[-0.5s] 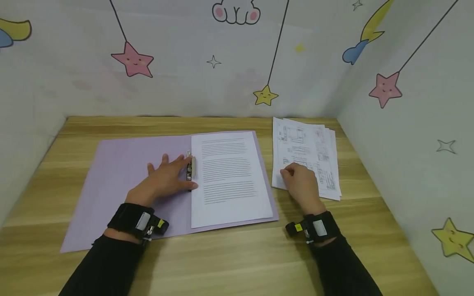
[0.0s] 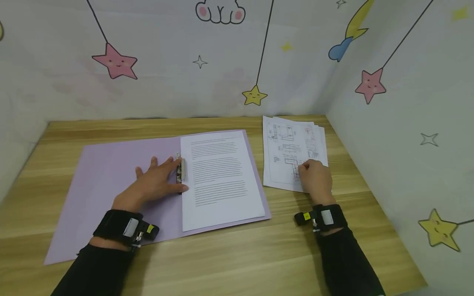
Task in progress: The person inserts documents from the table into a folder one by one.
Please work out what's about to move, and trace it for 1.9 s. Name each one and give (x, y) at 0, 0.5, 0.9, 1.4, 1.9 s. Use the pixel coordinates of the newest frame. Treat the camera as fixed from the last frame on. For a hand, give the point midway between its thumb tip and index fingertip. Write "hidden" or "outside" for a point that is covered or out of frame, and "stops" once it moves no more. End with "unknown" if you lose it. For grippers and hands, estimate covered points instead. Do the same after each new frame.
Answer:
right hand: (296, 167) (311, 169) (314, 170) (317, 168) (320, 160)

